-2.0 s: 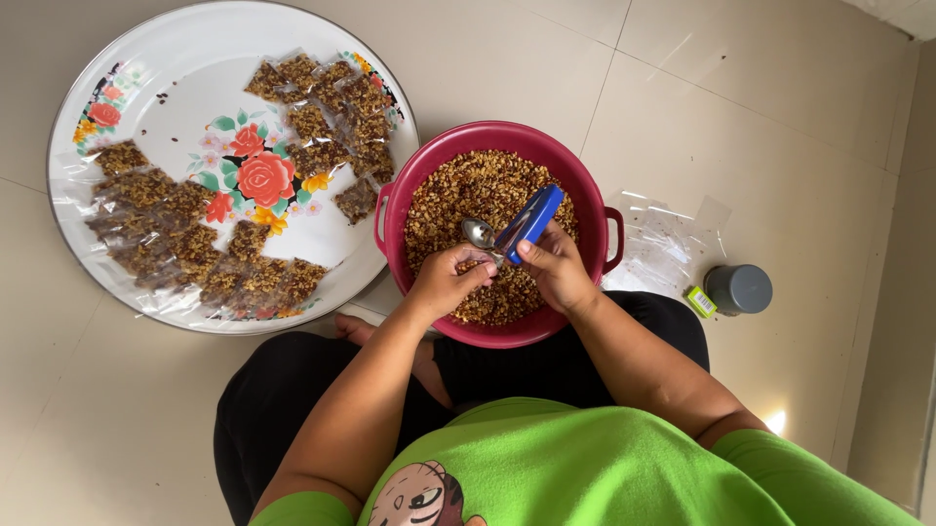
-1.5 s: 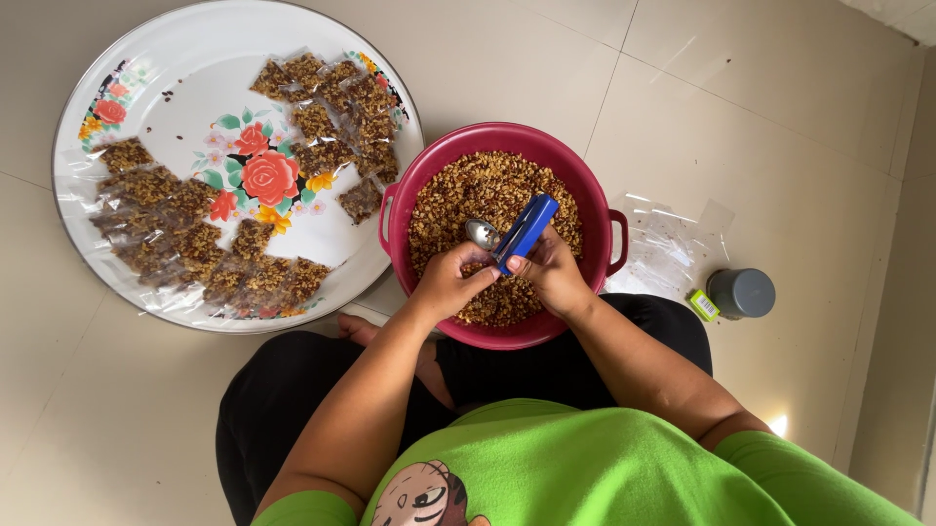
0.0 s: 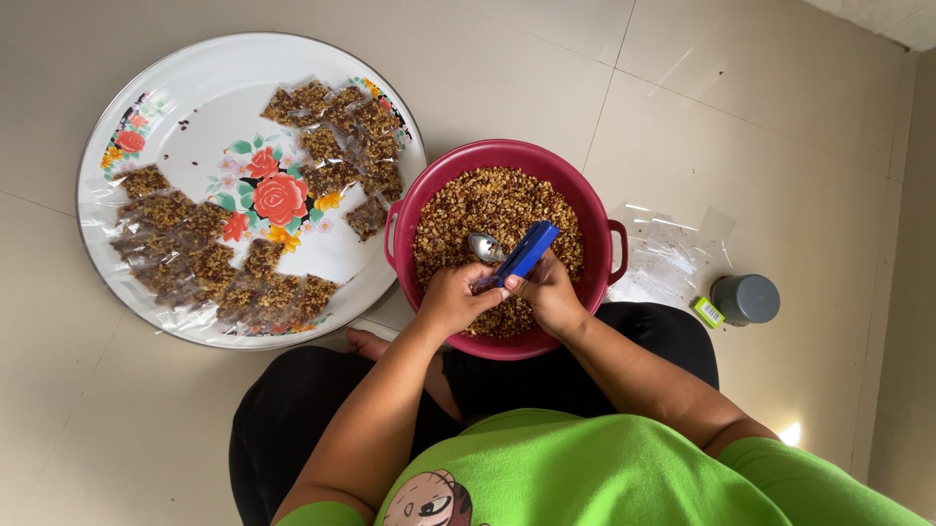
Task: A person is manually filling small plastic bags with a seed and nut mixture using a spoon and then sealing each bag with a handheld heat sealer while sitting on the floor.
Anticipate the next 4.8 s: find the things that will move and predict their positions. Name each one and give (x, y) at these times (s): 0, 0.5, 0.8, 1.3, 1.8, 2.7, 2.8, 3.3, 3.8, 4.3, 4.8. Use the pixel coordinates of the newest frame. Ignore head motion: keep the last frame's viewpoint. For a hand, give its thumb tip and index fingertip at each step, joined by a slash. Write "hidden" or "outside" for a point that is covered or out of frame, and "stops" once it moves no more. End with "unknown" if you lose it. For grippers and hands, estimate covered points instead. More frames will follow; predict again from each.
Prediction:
blue stapler: (525, 254) (529, 253) (531, 248) (549, 231) (552, 254) stops
small clear bag of seed mix: (487, 282) (488, 281) (488, 276) (468, 256) (477, 254) (491, 266) (491, 268) (490, 261) (480, 247) (486, 266) (491, 269)
left hand: (504, 297)/(499, 278) (500, 298)/(497, 278) (507, 296)/(501, 277) (476, 277)/(469, 254) (486, 275)/(474, 245) (491, 284)/(487, 272) (488, 286)/(483, 274) (493, 271)/(477, 278) (489, 272)/(484, 255) (488, 278)/(479, 263) (497, 286)/(487, 275)
right hand: (503, 280)/(514, 260) (503, 278)/(515, 259) (506, 277)/(517, 255) (528, 269)/(558, 241) (503, 281)/(514, 260) (492, 275)/(502, 273) (492, 279)/(501, 274) (495, 281)/(506, 276) (480, 303)/(485, 273) (495, 281)/(506, 286) (493, 277)/(504, 279)

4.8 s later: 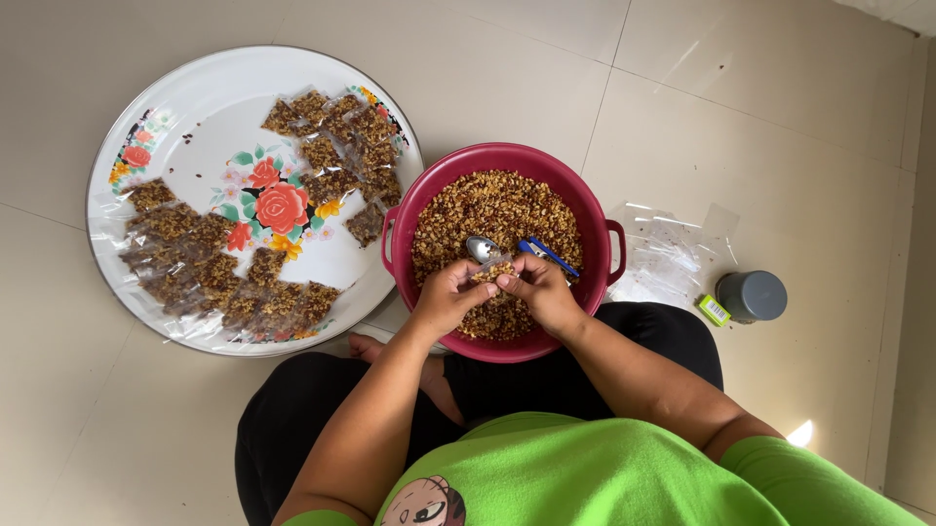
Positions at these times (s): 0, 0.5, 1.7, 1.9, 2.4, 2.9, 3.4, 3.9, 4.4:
small clear bag of seed mix: (491, 272) (490, 271) (488, 281) (490, 277) (489, 279) (487, 272) (493, 272) (495, 271) (497, 298)
left hand: (498, 288)/(489, 278) (493, 284)/(481, 277) (493, 294)/(490, 276) (490, 291)/(486, 282) (489, 284)/(485, 279) (498, 279)/(488, 272) (490, 283)/(485, 274) (493, 275)/(482, 281) (498, 309)/(490, 304)
right hand: (494, 280)/(505, 282) (495, 275)/(497, 262) (508, 269)/(502, 279) (494, 289)/(495, 280) (493, 286)/(497, 282) (499, 278)/(504, 269) (494, 285)/(498, 279) (498, 276)/(502, 278) (507, 290)/(511, 298)

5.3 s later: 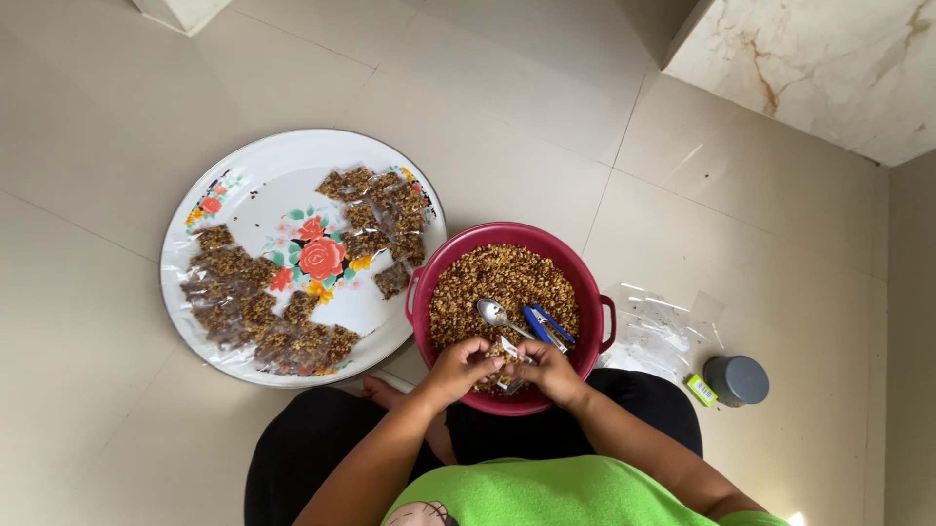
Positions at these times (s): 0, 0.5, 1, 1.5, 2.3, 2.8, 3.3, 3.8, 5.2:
small clear bag of seed mix: (503, 365) (503, 369) (497, 352) (344, 287) (366, 291) (380, 287) stops
small clear bag of seed mix: (300, 308) (300, 308) (300, 308) (300, 308) (300, 308) (300, 308) (300, 308) (291, 318) (487, 371)
left hand: (499, 363)/(492, 360) (499, 365)/(493, 365) (482, 350)/(480, 346) (344, 298)/(332, 294) (238, 281)/(237, 274) (386, 314)/(387, 297) (301, 333)/(282, 307) (305, 338)/(283, 311) (481, 372)/(487, 363)
right hand: (501, 370)/(510, 364) (504, 365)/(508, 360) (525, 343)/(523, 356) (501, 389)/(507, 398) (505, 388)/(508, 392) (501, 387)/(505, 394) (503, 384)/(508, 390) (501, 385)/(505, 389) (495, 381)/(489, 378)

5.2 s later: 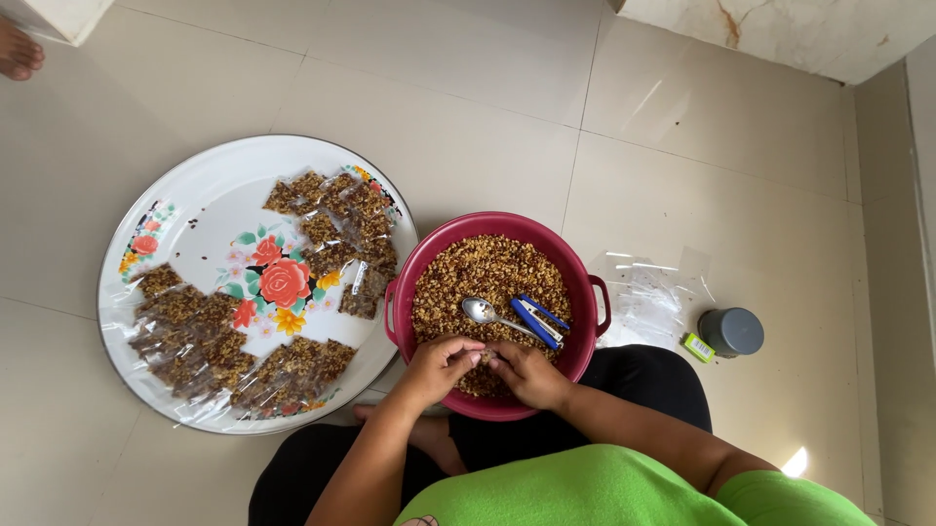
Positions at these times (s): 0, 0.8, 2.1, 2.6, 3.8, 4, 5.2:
small clear bag of seed mix: (484, 362) (487, 361) (485, 344) (485, 347) (486, 357) stops
left hand: (477, 357)/(482, 348) (476, 357)/(479, 353) (473, 330)/(486, 323) (475, 335)/(482, 329) (472, 335)/(475, 335) (483, 345)/(482, 334) (482, 352)/(485, 348)
right hand: (493, 364)/(486, 361) (496, 355)/(491, 360) (495, 342)/(505, 318) (501, 324)/(499, 330) (492, 340)/(490, 335) (492, 347)/(491, 339) (493, 348)/(493, 347)

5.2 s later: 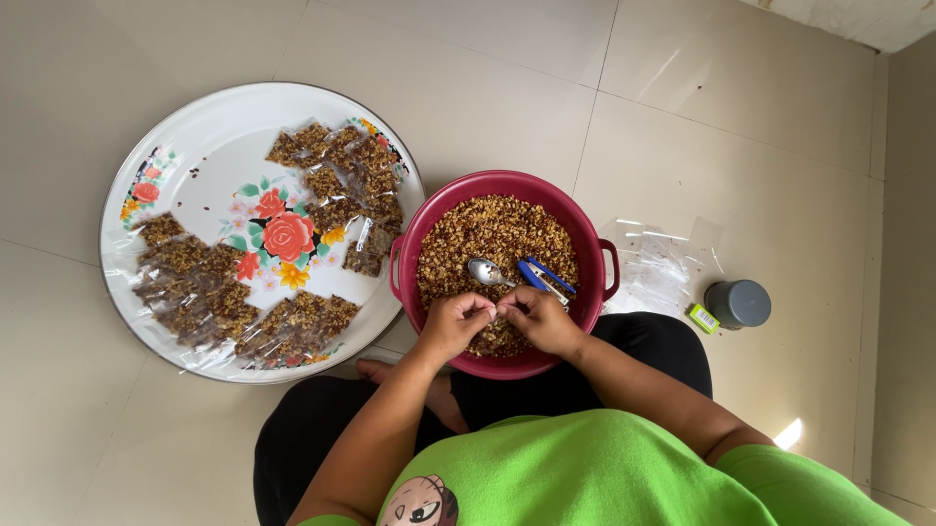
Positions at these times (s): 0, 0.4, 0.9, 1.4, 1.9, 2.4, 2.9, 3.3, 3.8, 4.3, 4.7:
blue stapler: (546, 279) (546, 279) (546, 279) (546, 279) (546, 279) (546, 279) (546, 279) (546, 279) (547, 273) (543, 260) (524, 273)
small clear bag of seed mix: (494, 321) (502, 322) (492, 313) (501, 313) (499, 313) (499, 316) (503, 319) (504, 307) (494, 299) (498, 309) (502, 313)
left hand: (490, 315)/(493, 312) (490, 312)/(489, 311) (477, 306)/(477, 301) (490, 306)/(490, 303) (484, 306)/(482, 304) (490, 312)/(488, 296) (487, 313)/(485, 313) (493, 303)/(493, 303) (476, 292)/(477, 292) (487, 299)/(481, 300) (491, 307)/(487, 306)
right hand: (501, 313)/(502, 312) (511, 308)/(511, 309) (497, 299)/(497, 301) (510, 301)/(506, 294) (514, 304)/(515, 301) (504, 307)/(505, 310) (511, 308)/(512, 314) (512, 296)/(512, 300) (538, 293)/(558, 261) (549, 258)/(541, 267) (518, 278)/(515, 278)

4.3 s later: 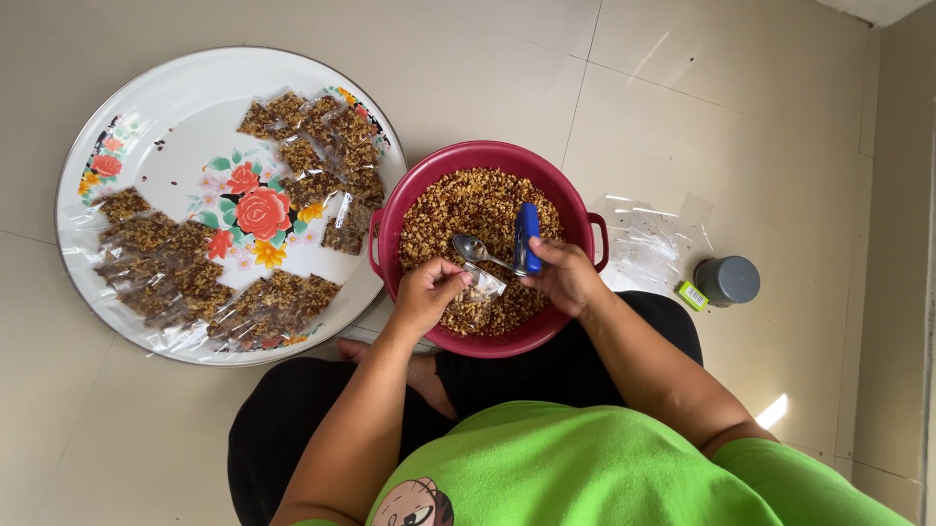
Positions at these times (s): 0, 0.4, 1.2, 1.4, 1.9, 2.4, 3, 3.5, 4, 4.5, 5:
blue stapler: (528, 238) (508, 251) (506, 255) (504, 257) (506, 261) (507, 261) (512, 254) (536, 244) (514, 258) stops
left hand: (470, 279)/(464, 281) (474, 288)/(470, 286) (491, 294)/(478, 268) (490, 300)/(480, 282) (488, 299)/(483, 283) (487, 300)/(486, 280) (504, 305)/(491, 282) (487, 292)/(484, 287) (489, 295)/(483, 292) (500, 309)/(487, 279) (494, 306)/(486, 283)
right hand: (533, 237)/(526, 246) (502, 258)/(499, 257) (490, 267)/(493, 259) (490, 272)/(493, 262) (491, 278)/(495, 267) (487, 281)/(498, 267) (495, 268)/(503, 259) (536, 241)/(529, 249) (503, 269)/(505, 261) (499, 277)/(504, 263) (493, 282)/(500, 265)

